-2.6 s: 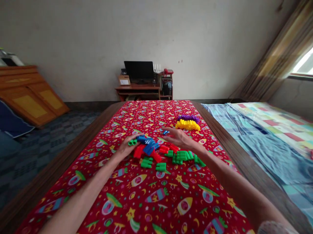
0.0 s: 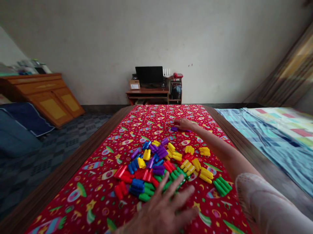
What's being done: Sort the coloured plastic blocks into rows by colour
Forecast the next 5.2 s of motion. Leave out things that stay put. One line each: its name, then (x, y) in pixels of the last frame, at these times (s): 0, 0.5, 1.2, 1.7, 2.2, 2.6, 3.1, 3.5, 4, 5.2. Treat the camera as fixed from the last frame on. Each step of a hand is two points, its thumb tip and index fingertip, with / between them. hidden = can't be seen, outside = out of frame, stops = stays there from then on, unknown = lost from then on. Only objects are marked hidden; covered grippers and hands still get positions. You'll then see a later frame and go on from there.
pile of coloured plastic blocks: (161, 168) (155, 169) (146, 169) (131, 167) (132, 167) (133, 163) (132, 165) (129, 167) (126, 172) (129, 168)
left hand: (180, 222)/(191, 211) (175, 218)/(187, 206) (114, 174)/(115, 156) (157, 197)/(163, 182) (130, 155)/(131, 145) (117, 166)/(120, 154) (118, 183)/(109, 160) (129, 179)/(123, 155) (116, 155)/(117, 145) (122, 146)/(121, 134)
right hand: (174, 126)/(174, 125) (168, 168)/(162, 164) (210, 195)/(199, 166) (160, 159)/(154, 148) (207, 210)/(194, 185) (158, 156)/(159, 144) (161, 132)/(160, 131) (126, 148)/(127, 144) (143, 198)/(135, 171) (138, 142)/(139, 138)

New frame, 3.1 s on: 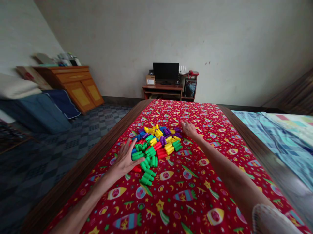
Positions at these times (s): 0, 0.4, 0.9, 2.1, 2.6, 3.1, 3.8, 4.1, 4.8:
pile of coloured plastic blocks: (153, 147) (151, 148) (150, 151) (151, 148) (152, 152) (152, 152) (152, 154) (153, 153) (170, 158)
left hand: (143, 158)/(136, 140) (151, 157)/(148, 138) (142, 136)/(141, 130) (147, 130)/(147, 121) (154, 133)/(156, 131) (138, 170)/(133, 144) (149, 136)/(150, 128) (134, 129)/(138, 125) (174, 131)/(179, 132)
right hand: (178, 123)/(177, 123) (151, 132)/(150, 130) (163, 171)/(157, 151) (160, 129)/(160, 126) (159, 136)/(156, 130) unknown

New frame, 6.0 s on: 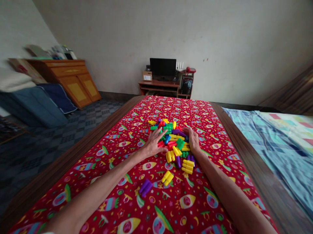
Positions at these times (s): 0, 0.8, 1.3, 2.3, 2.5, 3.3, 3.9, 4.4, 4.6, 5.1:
pile of coloured plastic blocks: (172, 143) (170, 139) (167, 140) (165, 140) stops
yellow plastic block: hidden hidden hidden (183, 120) (183, 120) (191, 120) (197, 119) stops
yellow plastic block: hidden hidden hidden (169, 119) (169, 119) (169, 119) (181, 119) (191, 119) stops
left hand: (169, 151)/(166, 131) (178, 164)/(184, 157) (161, 116)/(159, 113) (188, 175)/(187, 172) (181, 166)/(185, 164) (176, 167)/(186, 165) stops
right hand: (190, 127)/(181, 129) (192, 127)/(183, 130) (189, 126)/(181, 125) (187, 126)/(177, 127) (192, 125)/(190, 125) unknown

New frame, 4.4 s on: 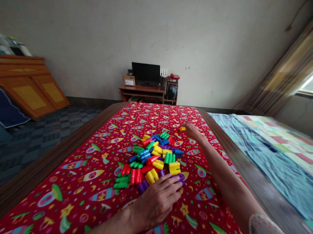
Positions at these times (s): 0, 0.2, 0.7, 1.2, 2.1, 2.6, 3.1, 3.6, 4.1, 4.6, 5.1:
yellow plastic block: (167, 152) (167, 152) (167, 152) (166, 153) (188, 136) (196, 130) stops
red plastic block: (171, 140) (171, 140) (171, 140) (171, 140) (171, 140) (171, 140) (171, 140) (171, 140) (175, 143) (179, 141) (188, 142)
right hand: (183, 131)/(179, 127) (185, 132)/(178, 128) (166, 141)/(163, 136) (161, 159)/(163, 152) unknown

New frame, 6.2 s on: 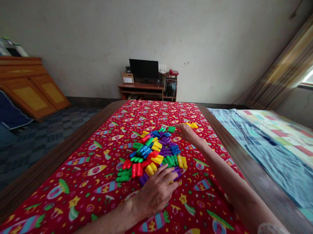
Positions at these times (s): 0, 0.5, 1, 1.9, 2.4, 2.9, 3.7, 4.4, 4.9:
red plastic block: (146, 138) (146, 138) (146, 139) hidden hidden hidden (179, 128) (196, 134) (193, 133)
purple plastic block: hidden hidden hidden (180, 122) (193, 132) (190, 128) (138, 136) (141, 137) (142, 139)
left hand: (173, 188)/(181, 186) (175, 190)/(182, 185) (143, 142)/(144, 141) (142, 145)/(144, 142) (141, 137)/(141, 134) (147, 141)/(149, 138) (140, 132)/(137, 136) (148, 137)/(144, 140) (149, 138)/(146, 141)
right hand: (176, 131)/(173, 130) (168, 135)/(163, 135) (152, 151)/(149, 147) (180, 131)/(177, 126) (195, 138)/(191, 132) (191, 133)/(189, 128) (177, 133)/(174, 129) (198, 138)/(195, 136) (198, 134)/(194, 132)

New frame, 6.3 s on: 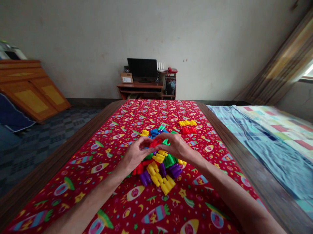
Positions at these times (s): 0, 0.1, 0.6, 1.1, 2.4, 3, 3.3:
red plastic block: (154, 144) (156, 144) (194, 125) (196, 130) hidden (196, 130) (196, 130)
green plastic block: (166, 141) (166, 141) (166, 141) (166, 141) (181, 132) (185, 139) (189, 145)
left hand: (156, 148)/(153, 143) (156, 149)/(152, 143) (151, 145)/(155, 144) (151, 157)/(155, 146) (148, 147)/(150, 137) (152, 150)/(149, 134) (158, 156)/(151, 134)
right hand: (156, 148)/(154, 141) (156, 151)/(153, 143) (195, 128)/(190, 121) (199, 130)/(195, 124) (182, 133)/(180, 134) (173, 143)/(169, 139) (156, 160)/(148, 155)

